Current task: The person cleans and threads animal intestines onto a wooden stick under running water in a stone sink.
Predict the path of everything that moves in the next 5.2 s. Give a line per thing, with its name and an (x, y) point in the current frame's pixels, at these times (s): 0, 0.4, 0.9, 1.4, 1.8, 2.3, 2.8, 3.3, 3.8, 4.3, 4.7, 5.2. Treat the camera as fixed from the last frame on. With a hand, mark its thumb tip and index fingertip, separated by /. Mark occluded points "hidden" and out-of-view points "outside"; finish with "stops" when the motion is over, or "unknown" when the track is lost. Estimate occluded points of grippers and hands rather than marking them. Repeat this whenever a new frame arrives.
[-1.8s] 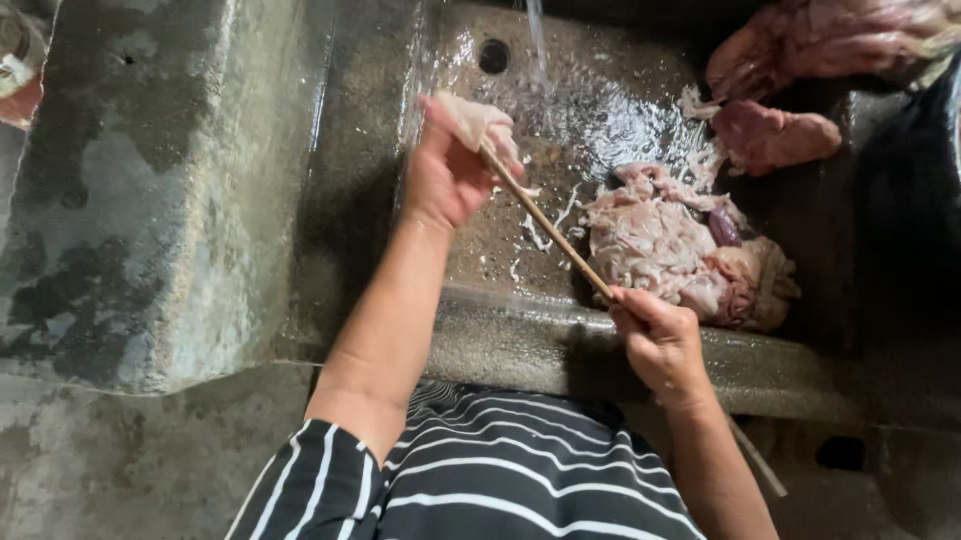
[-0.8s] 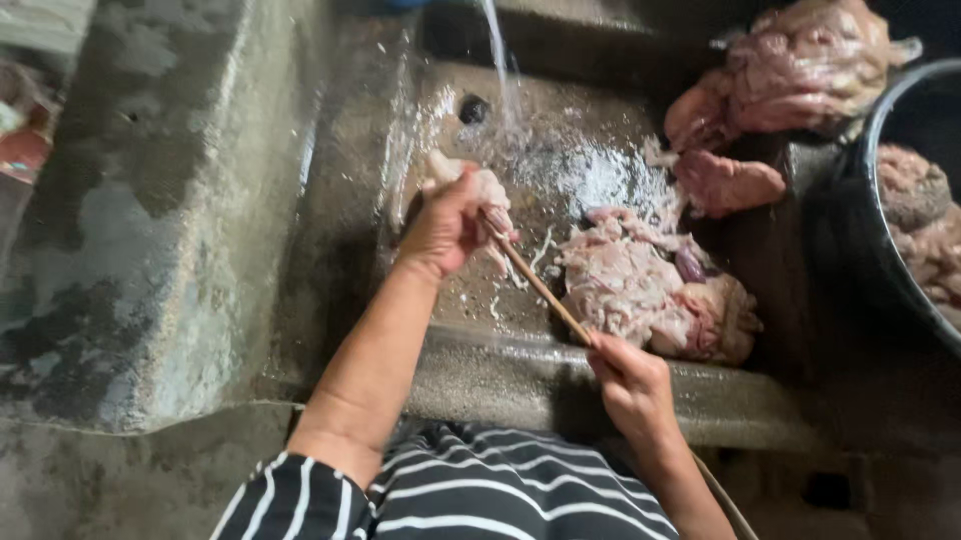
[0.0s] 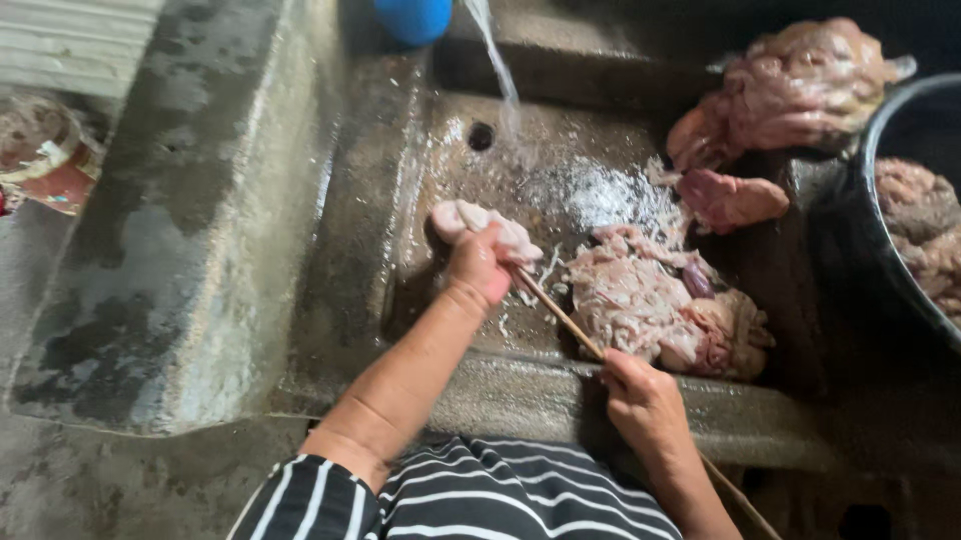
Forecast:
long wooden stick: (592, 347) (592, 339) (607, 339) (601, 359) (596, 341) (625, 361) (613, 354) (603, 357) (585, 344) (617, 372) (602, 333) (621, 350)
pale length of intestine: (486, 229) (461, 188) (522, 222) (488, 233) (488, 206) (481, 197) (486, 209) (470, 214) (468, 228) (459, 218) (482, 197) (473, 188)
left hand: (497, 215)/(491, 214) (447, 168)/(451, 175) (501, 194)/(529, 209) (495, 213)/(485, 223) (493, 174)/(486, 194) (465, 162)/(474, 161) (489, 204)/(480, 191) (442, 185)/(457, 185) (499, 211)/(500, 217) (469, 198)/(460, 220) (491, 183)/(493, 197) (447, 175)/(462, 178)
right hand: (609, 371)/(605, 353) (605, 365)/(606, 350) (615, 363)/(617, 346) (612, 379)/(610, 366) (608, 360)/(607, 341) (639, 383)/(642, 364) (620, 375)/(624, 364) (609, 374)/(612, 363) (590, 356)/(593, 342) (632, 393)/(637, 384) (611, 354)/(610, 335) (633, 370)/(633, 354)

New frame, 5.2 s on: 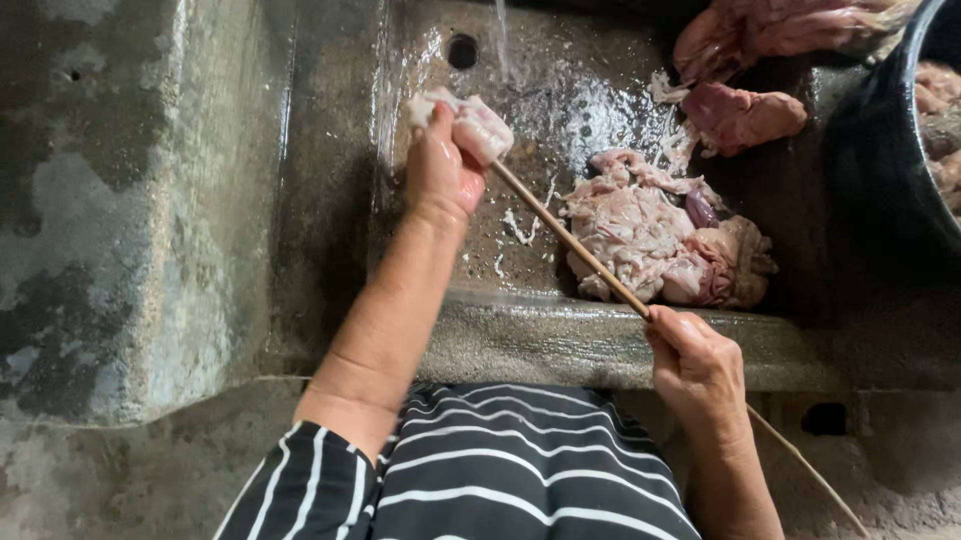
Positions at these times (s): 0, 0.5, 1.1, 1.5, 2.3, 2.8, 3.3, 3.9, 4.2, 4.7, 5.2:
long wooden stick: (638, 306) (620, 296) (612, 303) (611, 293) (629, 250) (633, 309) (613, 309) (620, 317) (612, 312) (611, 317) (617, 304)
pale length of intestine: (470, 126) (471, 146) (466, 149) (488, 170) (492, 82) (476, 142) (476, 161) (469, 184) (469, 166) (478, 193) (465, 160)
left hand: (441, 111)/(458, 115) (478, 147)/(473, 137) (455, 132)/(456, 128) (517, 163)/(514, 170) (516, 57)/(510, 98) (452, 101)/(468, 119) (487, 156)/(473, 162) (442, 131)/(453, 142) (459, 148)/(457, 139) (456, 137)/(461, 142) (455, 147)/(438, 128)
right hand: (650, 327)/(651, 309) (630, 321)/(630, 311) (619, 321)/(621, 309) (618, 309)/(617, 298) (654, 291)/(658, 271) (647, 339)/(648, 316) (629, 342)/(622, 309) (637, 338)/(632, 311) (621, 333)/(617, 307) (628, 337)/(619, 310) (629, 327)/(626, 302)

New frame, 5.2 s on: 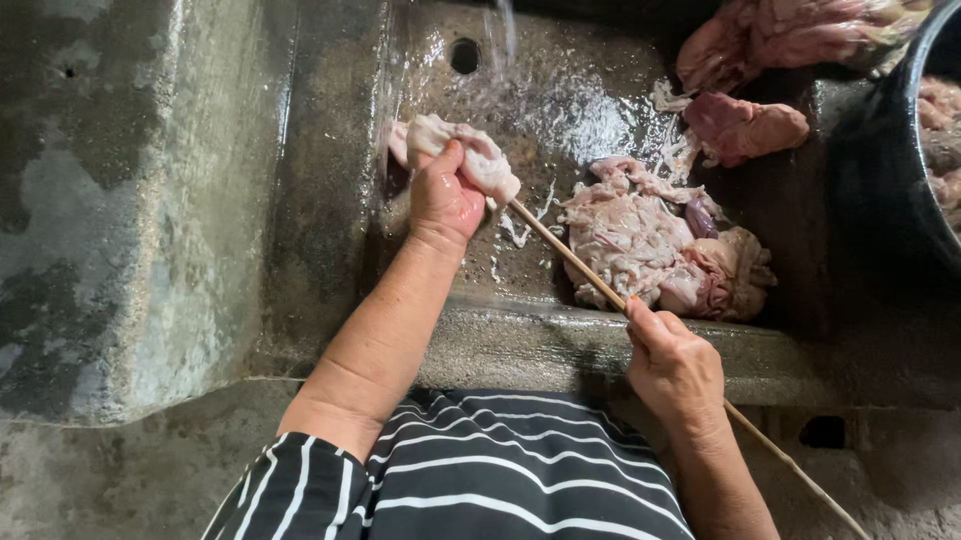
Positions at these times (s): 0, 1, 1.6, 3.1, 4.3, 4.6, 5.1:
long wooden stick: (620, 303) (587, 287) (627, 320) (617, 299) (587, 282) (637, 328) (651, 311)
pale length of intestine: (470, 153) (472, 172) (473, 169) (478, 173) (483, 171) (472, 160) (476, 156)
left hand: (460, 139)/(444, 119) (500, 148)/(484, 181) (451, 123)/(454, 169) (445, 123)/(457, 140) (516, 162)/(510, 163) (456, 121)/(459, 127) (456, 116)/(468, 118)
right hand: (631, 327)/(629, 301) (600, 312)/(594, 284) (643, 344)/(637, 315) (632, 321)/(627, 298) (599, 305)/(593, 279) (665, 364)/(656, 330) (704, 372)/(703, 338)

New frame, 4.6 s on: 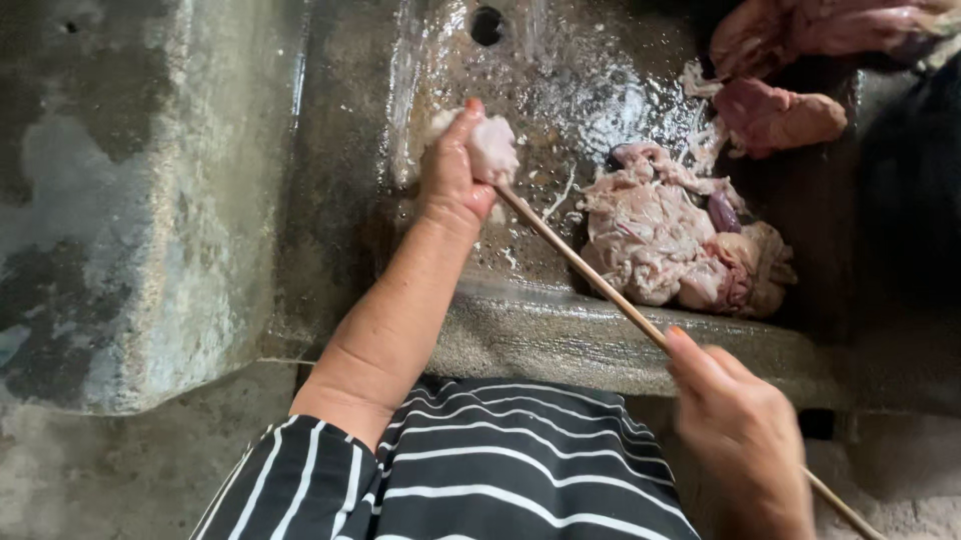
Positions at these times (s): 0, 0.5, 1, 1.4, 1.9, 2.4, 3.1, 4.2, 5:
long wooden stick: (652, 332) (666, 314) (669, 321) (676, 315) (653, 280) (616, 240) (623, 174) (620, 144) (635, 133)
pale length of intestine: (486, 145) (492, 142) (493, 138) (499, 120) (506, 98) (523, 77) (504, 53) (525, 3) outside
left hand: (472, 104)/(474, 110) (474, 98)/(485, 100) (472, 97)/(478, 104) (485, 82)/(484, 110) (484, 57)/(487, 97) (511, 30)/(512, 61) (481, 7)/(486, 20) outside outside
right hand: (679, 369)/(672, 334) (718, 379)/(720, 345) (718, 370)/(715, 340) (689, 340)/(689, 313) (671, 315)/(666, 283) (632, 268)/(630, 251) (637, 193)/(635, 188) (628, 161)/(624, 145) (643, 159)/(647, 138)

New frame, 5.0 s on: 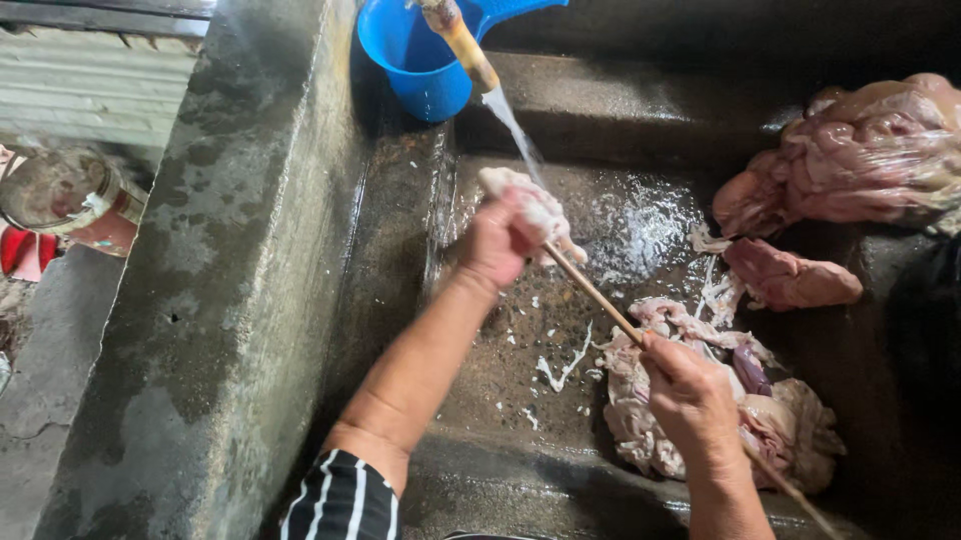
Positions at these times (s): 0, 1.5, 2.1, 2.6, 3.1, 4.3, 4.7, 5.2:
long wooden stick: (632, 332) (630, 349) (625, 343) (661, 368) (622, 375) (595, 394) (609, 403) (604, 398)
pale length of intestine: (530, 206) (522, 220) (492, 193) (498, 232) (466, 248) (471, 278) (440, 282) (445, 279)
left hand: (513, 190)/(527, 199) (514, 209)/(515, 195) (470, 175)/(478, 173) (449, 196)/(461, 198) (444, 234)/(434, 221) (450, 270)/(439, 247) (384, 244)/(403, 229) (439, 271)/(433, 254)
right hand: (643, 357)/(644, 338) (647, 375)/(638, 350) (634, 363)/(633, 349) (667, 385)/(666, 362) (635, 392)/(631, 378) (611, 432)/(604, 404) (628, 421)/(622, 410) (625, 429)/(614, 404)

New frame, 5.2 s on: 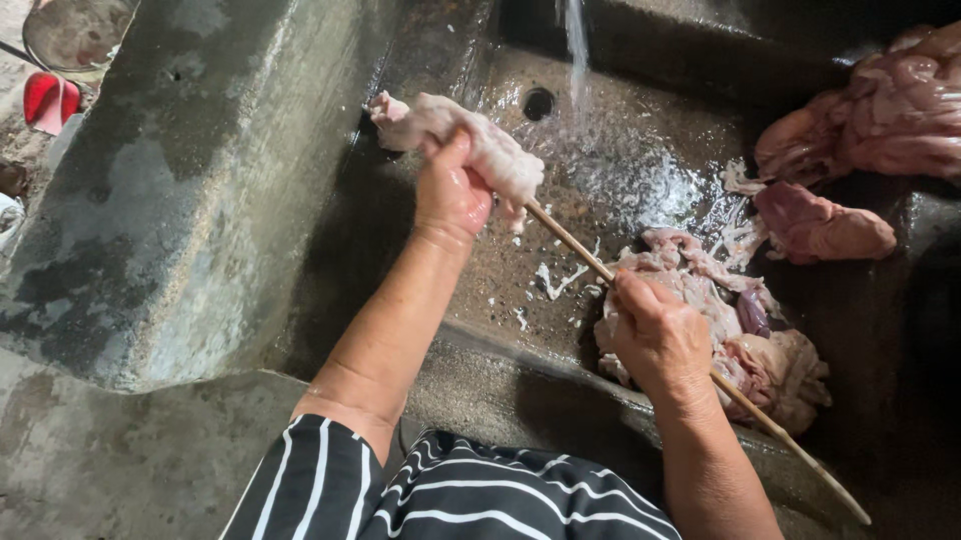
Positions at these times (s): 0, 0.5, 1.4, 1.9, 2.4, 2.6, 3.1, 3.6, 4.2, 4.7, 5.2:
long wooden stick: (607, 274) (605, 283) (599, 291) (597, 283) (594, 283) (609, 276) (599, 265) (602, 263) (604, 252) (620, 233) (625, 220)
pale length of intestine: (470, 141) (451, 161) (448, 181) (463, 166) (483, 170) (494, 163) (470, 143) (462, 159) (511, 160) (550, 86) (571, 87)
left hand: (466, 130)/(463, 113) (425, 117)/(414, 103) (372, 85)/(416, 101) (439, 110)/(433, 118) (502, 149)/(499, 147) (445, 104)/(471, 131) (433, 102)/(427, 77) (409, 77)/(440, 73) (497, 135)/(507, 125) (567, 64)/(554, 52) (593, 83)/(586, 75)
right hand: (620, 307)/(615, 280) (614, 304)/(614, 285) (612, 317)/(609, 288) (610, 315)/(606, 293) (608, 315)/(602, 295) (618, 299)/(615, 282) (609, 294)/(607, 272) (611, 289)/(615, 266) (605, 285)/(611, 265) (640, 267)/(629, 236) (630, 237)/(627, 226)

